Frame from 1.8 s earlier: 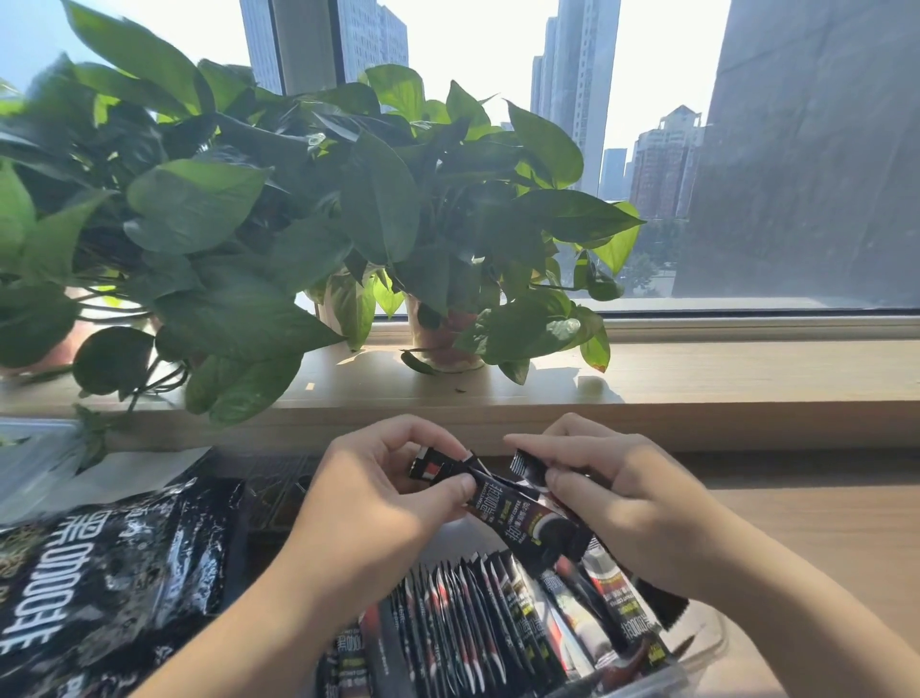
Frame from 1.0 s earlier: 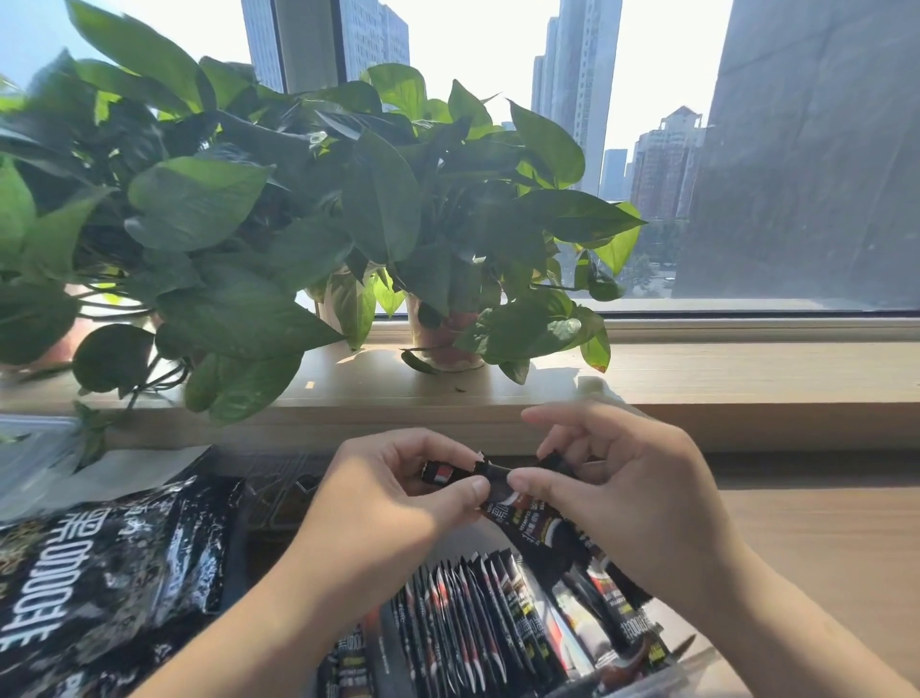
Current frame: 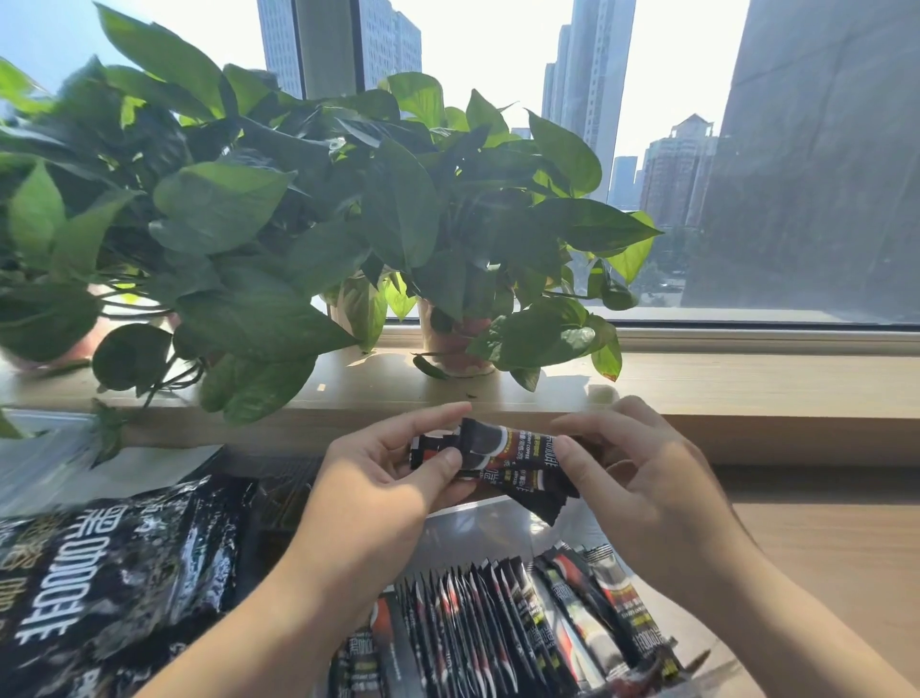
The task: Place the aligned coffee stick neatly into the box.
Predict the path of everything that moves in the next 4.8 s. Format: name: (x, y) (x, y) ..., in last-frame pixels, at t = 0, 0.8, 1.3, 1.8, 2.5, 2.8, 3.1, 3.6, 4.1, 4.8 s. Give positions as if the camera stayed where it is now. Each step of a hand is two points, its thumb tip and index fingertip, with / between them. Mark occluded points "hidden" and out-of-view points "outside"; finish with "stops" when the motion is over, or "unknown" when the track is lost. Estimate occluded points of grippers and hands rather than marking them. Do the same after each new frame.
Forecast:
bunch of black coffee sticks: (506, 461) (516, 484) (510, 487) (517, 497) (531, 509) (525, 509) (523, 505) (523, 503) (521, 495) (522, 486)
left hand: (457, 455)/(474, 409) (465, 487)/(514, 447) (489, 467)/(515, 475) (520, 492)/(519, 451) (520, 531)/(526, 481) (518, 541)/(524, 486) (505, 514)/(514, 481) (507, 539)/(521, 479) (503, 504)/(522, 466) (498, 514)/(512, 459)
right hand: (559, 442)/(548, 426) (546, 467)/(525, 446) (510, 514)/(496, 437) (517, 523)/(500, 469) (513, 548)/(489, 448) (522, 529)/(492, 456) (515, 532)/(489, 464) (533, 515)/(495, 474) (530, 504)/(487, 464) (540, 506)/(498, 453)

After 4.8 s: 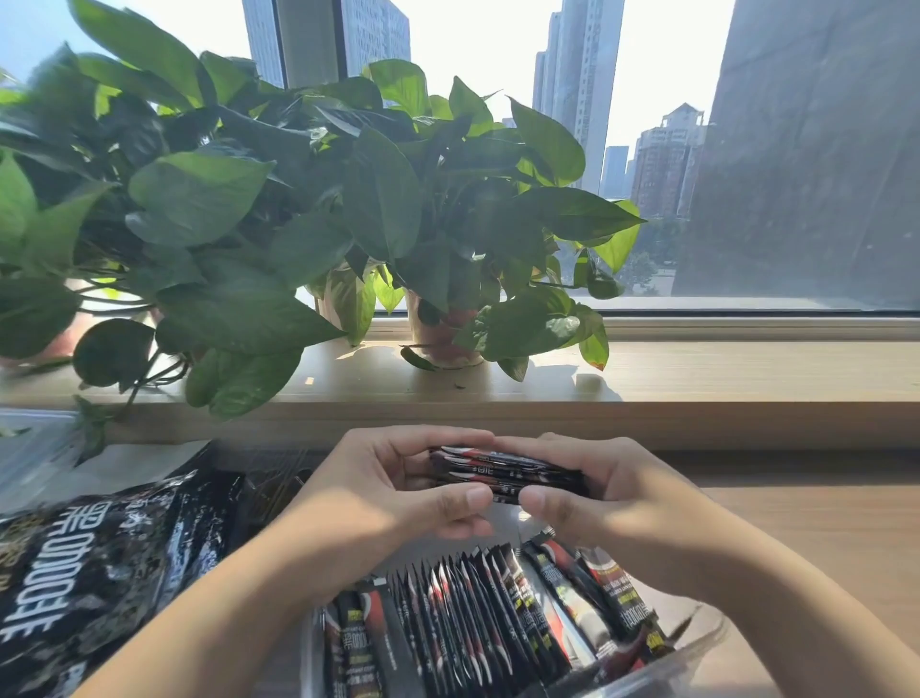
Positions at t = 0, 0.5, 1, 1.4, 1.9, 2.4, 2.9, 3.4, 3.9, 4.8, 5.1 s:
bunch of black coffee sticks: (506, 474) (506, 475) (507, 488) (502, 486) (505, 487) (557, 424) (553, 429) (541, 440) (544, 439) (550, 435) (570, 482)
left hand: (482, 501)/(496, 447) (478, 468)/(496, 437) (476, 478)/(490, 465) (478, 475)/(489, 462) (479, 475)/(494, 450) (495, 520)/(536, 547) (497, 574)/(549, 618) (523, 597)/(564, 587) (523, 607)/(558, 603) (505, 609)/(538, 604) (505, 606)/(535, 603)
right hand: (524, 492)/(483, 441) (521, 479)/(482, 440) (502, 527)/(488, 447) (512, 524)/(502, 459) (524, 511)/(511, 466) (567, 450)/(562, 427) (562, 454)/(556, 427) (553, 464)/(547, 439) (553, 464)/(547, 439) (556, 456)/(556, 444) (579, 492)/(593, 503)

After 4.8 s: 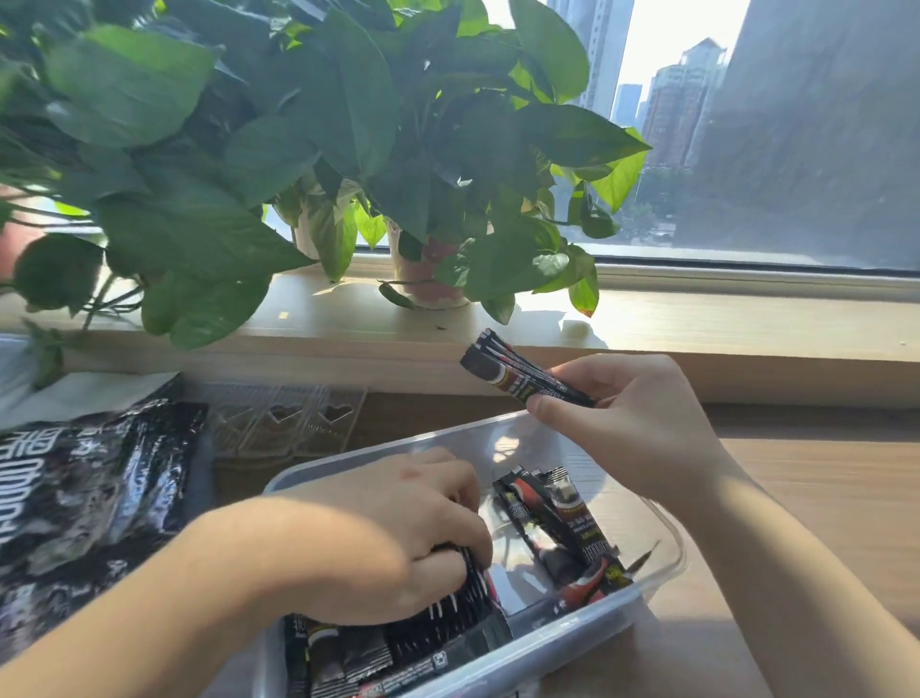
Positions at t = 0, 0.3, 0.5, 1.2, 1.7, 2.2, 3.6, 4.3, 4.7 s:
bunch of black coffee sticks: (526, 376) (560, 420) (553, 489) (519, 527) (515, 522) (527, 557) (534, 568) stops
bunch of black coffee sticks: (558, 524) (558, 524) (558, 524) (558, 524) (558, 524) (558, 524) (527, 523) (529, 518) (531, 508)
left hand: (469, 543)/(503, 540) (469, 541)/(500, 538) (464, 542)/(499, 539) (459, 539)/(493, 537) (467, 544)/(510, 539) (454, 572)/(535, 521) (448, 593)/(527, 546) (449, 597)/(536, 547) (454, 592)/(539, 546)
right hand: (532, 397)/(533, 386) (550, 433)/(564, 444) (552, 519)/(584, 525) (483, 548)/(518, 548) (487, 569)/(502, 499) (536, 550)/(500, 517) (539, 516)/(555, 501) (547, 535)/(556, 522) (540, 518)/(556, 507)

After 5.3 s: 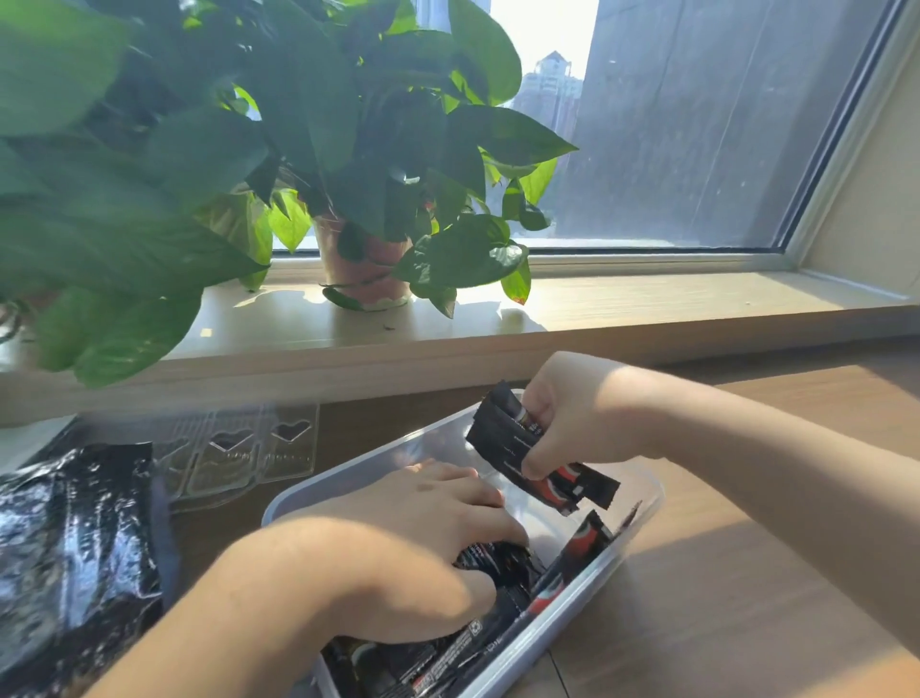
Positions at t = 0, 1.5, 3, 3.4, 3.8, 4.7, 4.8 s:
bunch of black coffee sticks: (535, 453) (513, 437) (425, 391) (443, 405) (427, 385) (424, 347) (427, 348)
left hand: (484, 568)/(543, 520) (491, 450)/(424, 473) (399, 379)/(385, 356) (418, 392)/(417, 358) (399, 372)/(408, 338) (354, 325)/(338, 345) (356, 331)/(354, 348)
right hand: (522, 472)/(540, 457) (515, 457)/(495, 451) (504, 395)/(455, 345) (463, 390)/(420, 343) (473, 377)/(444, 339) (486, 341)/(464, 318) (483, 340)/(461, 317)

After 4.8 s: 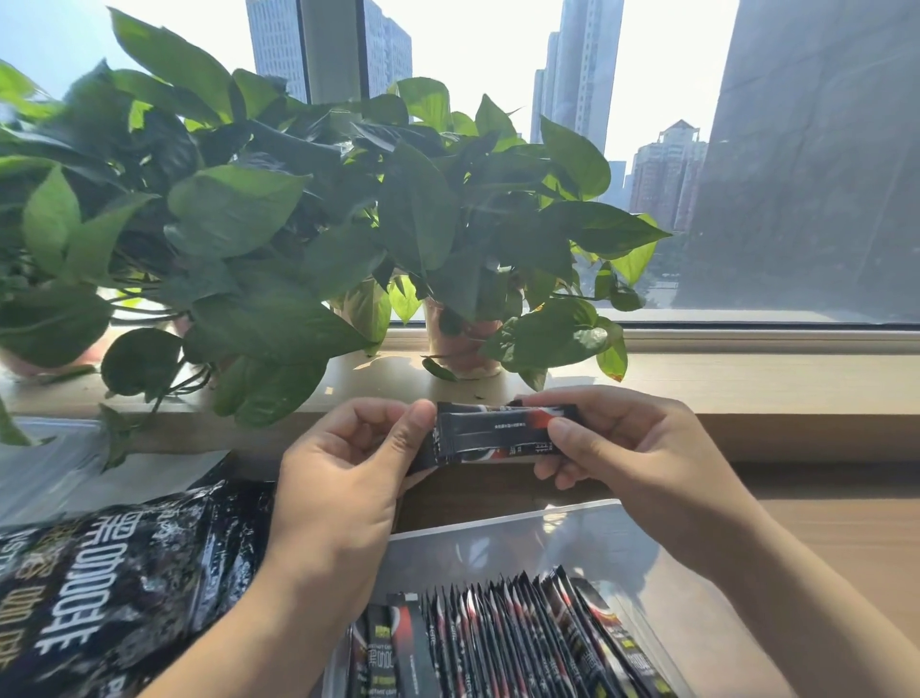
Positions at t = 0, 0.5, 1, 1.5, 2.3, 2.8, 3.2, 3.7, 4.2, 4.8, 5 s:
bunch of black coffee sticks: (492, 435) (497, 447) (490, 444) (483, 446) (470, 457) (467, 453) (467, 460) (471, 459) (477, 479) stops
left hand: (431, 413)/(429, 427) (480, 422)/(490, 396) (464, 451)/(482, 409) (475, 453)/(487, 428) (482, 463)/(481, 437) (472, 441)/(479, 424) (479, 451)/(486, 426) (474, 453)/(490, 429) (483, 472)/(502, 453) (485, 473)/(500, 462) (484, 472)/(501, 463)
right hand: (554, 428)/(534, 403) (544, 442)/(528, 398) (541, 466)/(529, 416) (541, 451)/(524, 406) (524, 476)/(499, 424) (541, 461)/(514, 415) (532, 471)/(512, 413) (540, 468)/(517, 425) (515, 509)/(502, 447) (518, 496)/(508, 457) (519, 495)/(515, 462)

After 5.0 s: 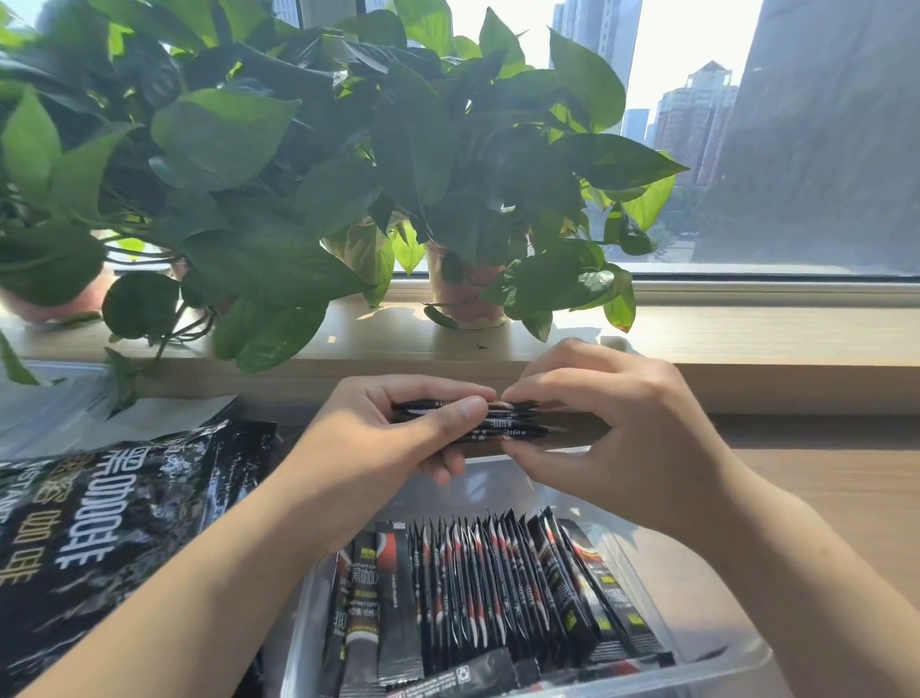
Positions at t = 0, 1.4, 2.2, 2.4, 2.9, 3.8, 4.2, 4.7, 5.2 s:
bunch of black coffee sticks: (581, 586) (613, 605) (591, 604) (587, 602) (555, 603) (527, 585) (525, 590) (522, 572) (522, 572)
bunch of black coffee sticks: (474, 420) (577, 366) (571, 371) (573, 369) (574, 368) (589, 502) (558, 527) (555, 552) (571, 560)
left hand: (477, 407)/(496, 400) (569, 540)/(608, 563) (564, 582)/(611, 560) (550, 573)/(595, 568) (552, 551)/(574, 569) (487, 502)/(537, 539) (501, 511)/(544, 513) (467, 445)/(501, 464) (444, 447)/(484, 457)
right hand: (514, 432)/(510, 400) (594, 385)/(602, 384) (586, 396)/(597, 389) (590, 394)/(600, 388) (591, 390)/(600, 385) (588, 517)/(634, 512) (577, 539)/(618, 541) (558, 566)/(596, 562) (610, 638)/(578, 550)

